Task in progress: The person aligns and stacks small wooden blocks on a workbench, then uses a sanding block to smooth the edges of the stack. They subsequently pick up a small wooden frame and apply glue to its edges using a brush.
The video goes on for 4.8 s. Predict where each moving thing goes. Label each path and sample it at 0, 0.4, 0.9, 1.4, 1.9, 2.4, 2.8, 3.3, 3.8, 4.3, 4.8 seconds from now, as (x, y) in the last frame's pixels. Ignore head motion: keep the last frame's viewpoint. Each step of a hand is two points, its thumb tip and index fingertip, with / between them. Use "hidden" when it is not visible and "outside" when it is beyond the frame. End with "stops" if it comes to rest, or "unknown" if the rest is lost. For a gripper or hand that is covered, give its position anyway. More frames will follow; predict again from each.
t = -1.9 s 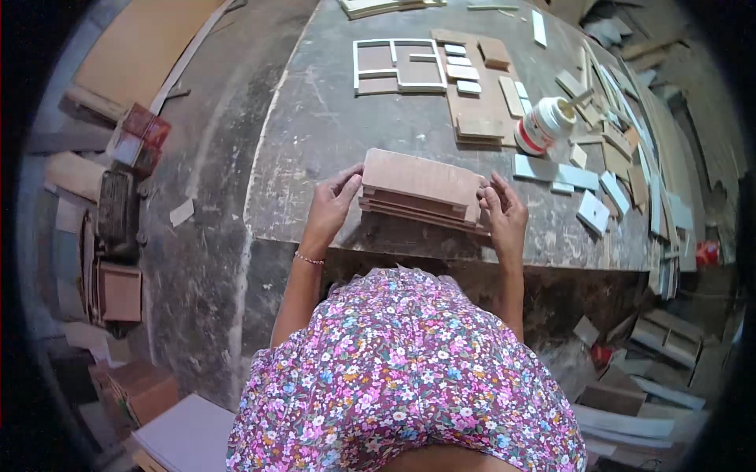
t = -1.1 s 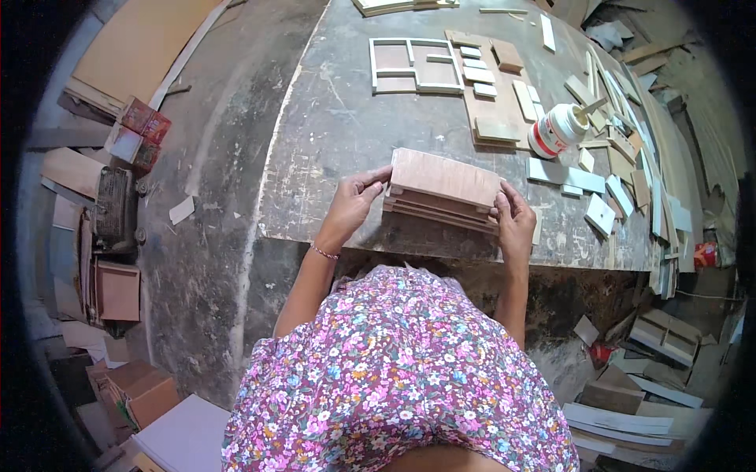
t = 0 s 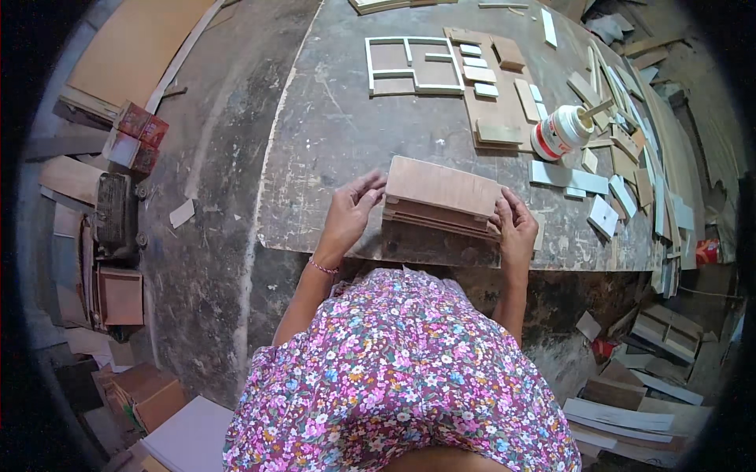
left hand: (374, 189)/(380, 172) (376, 192)/(384, 175) (377, 193)/(385, 174) (398, 216)/(385, 145) (395, 214)/(394, 142) (395, 210)/(394, 141) (395, 212)/(393, 141) (396, 212)/(393, 141) (390, 229)/(376, 147) (389, 225)/(372, 148) (395, 224)/(384, 147)
right hand: (501, 200)/(502, 190) (504, 201)/(502, 190) (505, 200)/(500, 190) (478, 234)/(510, 172) (474, 229)/(498, 166) (476, 226)/(499, 165) (477, 227)/(498, 164) (477, 226)/(499, 165) (483, 244)/(518, 176) (484, 244)/(516, 184) (481, 243)/(511, 179)

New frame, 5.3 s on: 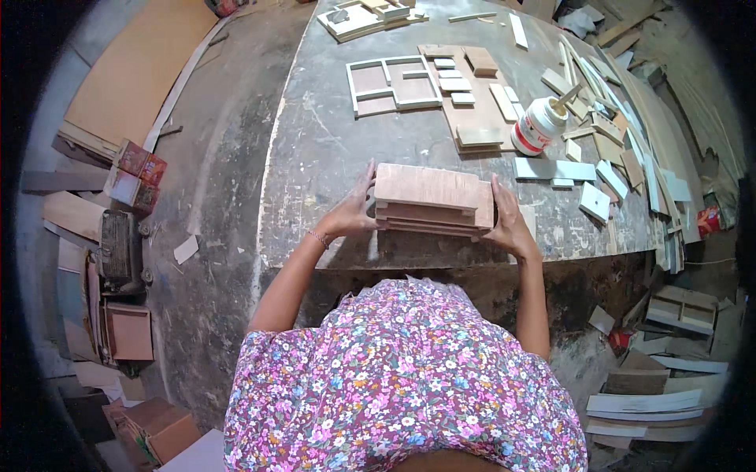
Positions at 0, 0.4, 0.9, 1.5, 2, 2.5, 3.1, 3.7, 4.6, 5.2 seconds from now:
left hand: (389, 231)/(369, 160) (375, 232)/(364, 184) (386, 238)/(382, 214) (411, 250)/(368, 225) (450, 313)/(420, 295) (445, 266)/(417, 248) (443, 239)/(429, 223) (414, 224)/(416, 222) (416, 216)/(421, 212) (416, 231)/(421, 231)
right hand: (476, 239)/(494, 175) (484, 238)/(512, 184) (515, 223)/(508, 203) (506, 228)/(509, 199) (509, 278)/(509, 248) (534, 249)/(513, 235) (532, 230)/(514, 216) (477, 231)/(475, 220) (448, 240)/(458, 225) (457, 235)/(464, 228)

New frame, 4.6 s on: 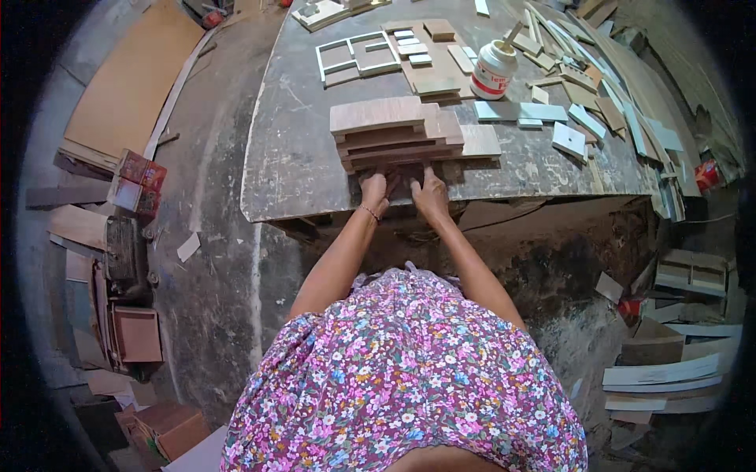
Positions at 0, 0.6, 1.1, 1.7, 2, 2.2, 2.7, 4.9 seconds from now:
left hand: (384, 162)/(389, 160) (384, 175)/(389, 175) (338, 160)/(331, 158) (355, 176)/(330, 144) (361, 172)/(355, 154) (364, 171)/(362, 154) (358, 183)/(351, 160) (351, 155)/(324, 109)
right hand: (416, 181)/(426, 169) (423, 173)/(431, 168) (454, 139)/(463, 133) (460, 155)/(472, 124) (451, 168)/(465, 112) (454, 171)/(470, 111) (457, 163)/(460, 107) (419, 143)/(417, 87)

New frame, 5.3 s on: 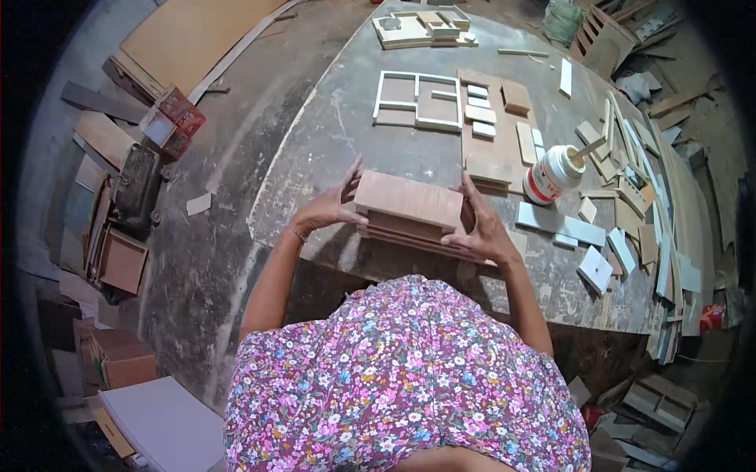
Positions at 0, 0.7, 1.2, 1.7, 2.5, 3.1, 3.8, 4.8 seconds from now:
left hand: (367, 227)/(358, 156) (367, 221)/(358, 160) (366, 220)/(360, 160) (365, 220)/(359, 159) (367, 223)/(377, 155) (368, 225)/(374, 155) (390, 170)/(378, 127) (410, 175)/(406, 145)
right hand: (443, 242)/(467, 172) (441, 238)/(468, 171) (446, 237)/(473, 171) (449, 236)/(470, 174) (445, 237)/(471, 171) (446, 238)/(471, 172) (438, 189)/(451, 152) (417, 179)/(432, 150)

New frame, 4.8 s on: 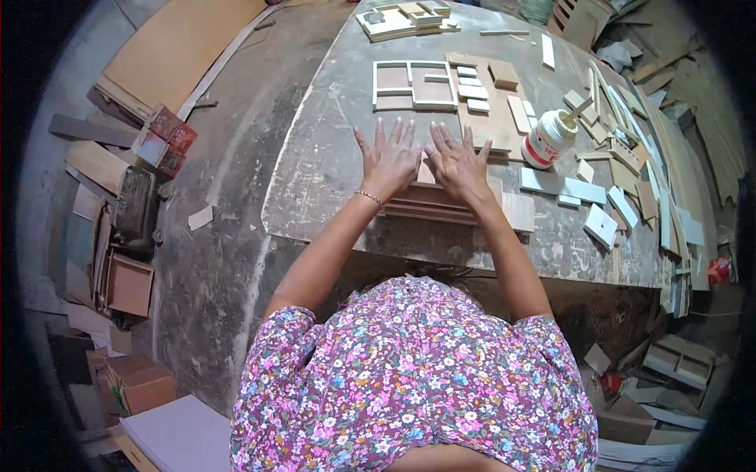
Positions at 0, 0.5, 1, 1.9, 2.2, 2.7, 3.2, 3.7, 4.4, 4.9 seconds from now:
white sanding block with a hole: (600, 225) (600, 225) (600, 225) (600, 225) (600, 225) (600, 225) (600, 225) (595, 225) (572, 213) (536, 193)
left hand: (417, 150)/(410, 123) (416, 151)/(409, 125) (419, 137)/(411, 137) (536, 166)/(521, 160) (574, 179)/(567, 179) (594, 201)/(590, 199) (593, 207)/(589, 202) (585, 204)/(583, 203) (572, 193)/(569, 182) (528, 154)/(522, 145)
right hand: (425, 152)/(435, 125) (425, 145)/(436, 123) (447, 142)/(451, 138) (539, 172)/(542, 164) (581, 187)/(581, 179) (599, 202)/(604, 187) (598, 208)/(603, 195) (598, 221)/(611, 204) (570, 220)/(575, 213) (554, 200)/(541, 188)

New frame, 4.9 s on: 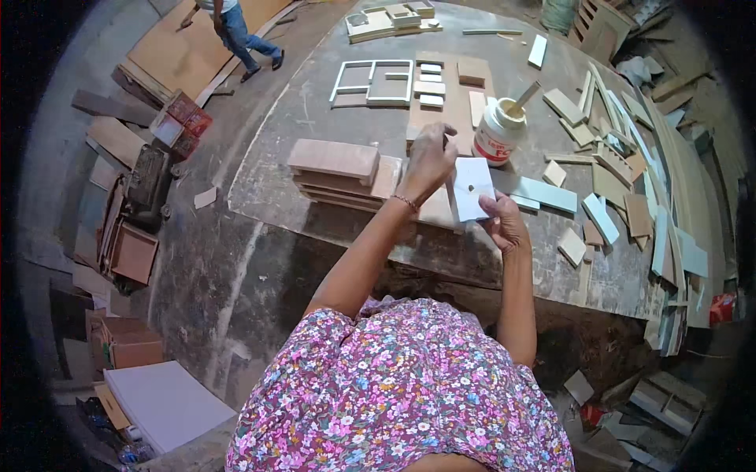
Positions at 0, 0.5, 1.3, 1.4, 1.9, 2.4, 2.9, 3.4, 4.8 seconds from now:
white sanding block with a hole: (472, 189) (416, 150) (379, 166) (381, 166) (381, 154) (378, 151) (380, 160) (375, 167) (380, 160)
left hand: (451, 144)/(449, 135) (360, 136)/(363, 124) (369, 152)/(373, 132) stops
right hand: (484, 196)/(479, 184) (419, 155)/(436, 146) (368, 173)/(386, 150) (368, 172)/(388, 148) (365, 162)/(382, 136) (368, 153)/(384, 129) (368, 163)/(385, 141) (363, 170)/(379, 149) (367, 163)/(382, 143)

